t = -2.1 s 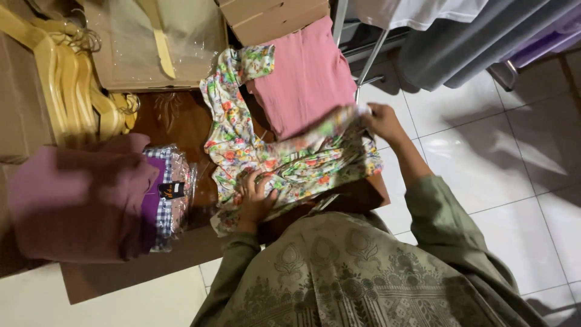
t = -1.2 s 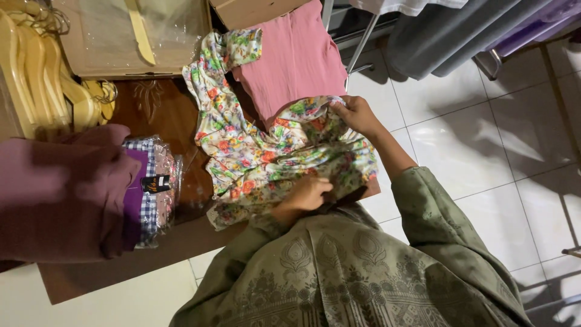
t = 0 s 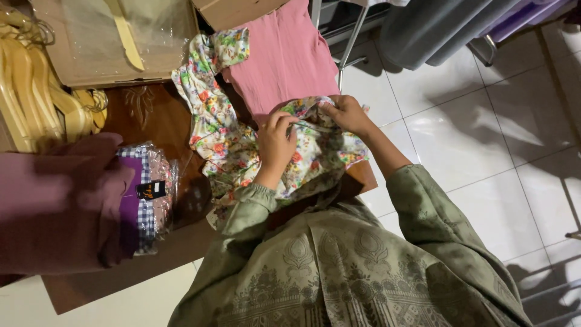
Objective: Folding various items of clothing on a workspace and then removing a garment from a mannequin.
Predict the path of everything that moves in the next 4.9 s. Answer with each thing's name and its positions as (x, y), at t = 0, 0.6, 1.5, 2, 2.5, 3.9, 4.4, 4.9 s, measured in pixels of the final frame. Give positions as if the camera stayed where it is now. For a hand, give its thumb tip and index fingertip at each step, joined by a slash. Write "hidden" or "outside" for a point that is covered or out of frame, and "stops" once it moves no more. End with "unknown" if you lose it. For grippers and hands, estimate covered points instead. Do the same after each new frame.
floral print garment: (259, 159) (265, 155) (265, 155) (266, 154) (269, 166) (270, 149) (276, 165) (305, 164)
left hand: (299, 129)/(298, 125) (351, 169)/(348, 161) (360, 174)/(356, 166) (349, 175)/(351, 169) (282, 143)/(281, 143) (274, 179)/(273, 165) (249, 153)/(249, 143) (265, 164)/(262, 145)
right hand: (320, 105)/(323, 111) (315, 106)/(318, 110) (312, 106)/(316, 113) (321, 110)/(320, 109) (356, 136)/(352, 128) (230, 109)/(221, 104) (265, 167)/(254, 164) (266, 191)/(258, 181)

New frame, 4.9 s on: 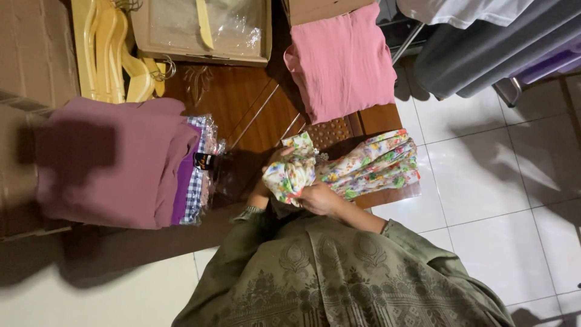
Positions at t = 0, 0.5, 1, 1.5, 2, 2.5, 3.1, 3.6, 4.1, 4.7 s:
floral print garment: (331, 173) (344, 163) (349, 161) (354, 158) (332, 149) (303, 178) (306, 174) (327, 168) (351, 169) (344, 164)
left hand: (292, 167)/(291, 148) (260, 172)/(262, 161) (256, 167)/(256, 159) (294, 183)/(290, 165) (259, 170)/(259, 151) (300, 202)/(299, 184) (234, 183)/(254, 176) (300, 174)/(310, 172) (270, 153)/(270, 164) (257, 171)/(243, 185)
right hand: (292, 192)/(284, 181) (387, 168)/(407, 132) (426, 167)/(429, 163) (355, 177)/(371, 148) (318, 154)/(325, 146) (243, 181)/(242, 174) (269, 171)/(255, 166) (331, 157)/(321, 144) (380, 172)/(372, 158) (413, 132)/(405, 126)

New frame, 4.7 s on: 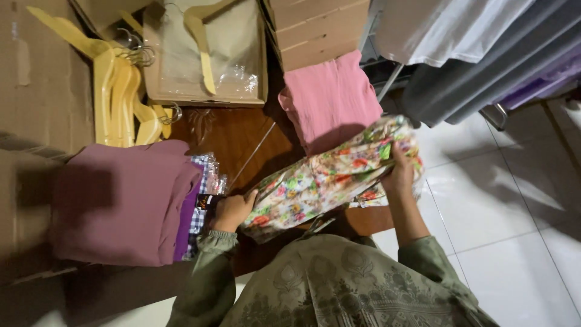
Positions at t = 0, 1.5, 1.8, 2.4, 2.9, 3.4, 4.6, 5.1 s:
floral print garment: (336, 179) (349, 168) (357, 177) (300, 186) (308, 193) (313, 193) (336, 105) (342, 96)
left hand: (255, 192)/(243, 208) (309, 199)/(299, 188) (319, 193)/(316, 181) (324, 227)/(318, 192) (277, 201)/(248, 183) (266, 173)/(264, 171) (299, 156)/(296, 151) (278, 198)/(276, 190)
right hand: (396, 143)/(389, 138) (351, 198)/(353, 192) (332, 181)/(336, 161) (341, 173)/(329, 181) (334, 190)/(349, 169) (326, 191)/(342, 173) (316, 107)/(324, 72) (302, 111)/(310, 76)

